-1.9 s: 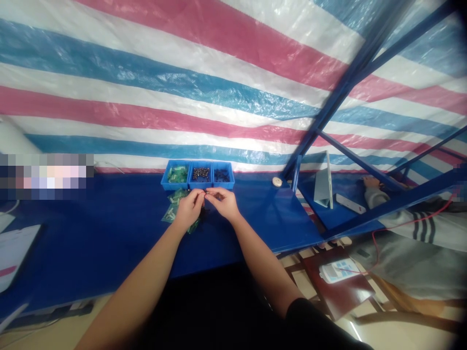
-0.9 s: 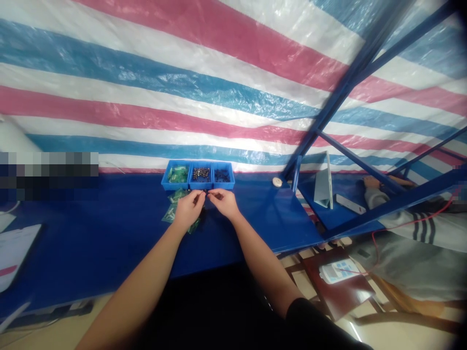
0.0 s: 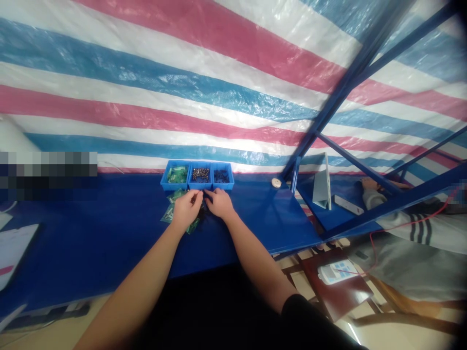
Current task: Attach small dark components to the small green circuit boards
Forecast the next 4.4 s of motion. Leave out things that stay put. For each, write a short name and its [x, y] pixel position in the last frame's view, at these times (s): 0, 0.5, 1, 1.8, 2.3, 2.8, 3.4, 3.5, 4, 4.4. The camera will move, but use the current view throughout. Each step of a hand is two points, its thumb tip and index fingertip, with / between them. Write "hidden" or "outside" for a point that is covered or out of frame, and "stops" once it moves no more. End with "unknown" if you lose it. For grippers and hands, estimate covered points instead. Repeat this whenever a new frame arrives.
right hand: [207, 199]/[206, 191] [208, 198]/[207, 192] [212, 199]/[212, 200] [208, 196]/[208, 195] [208, 197]/[206, 193] stops

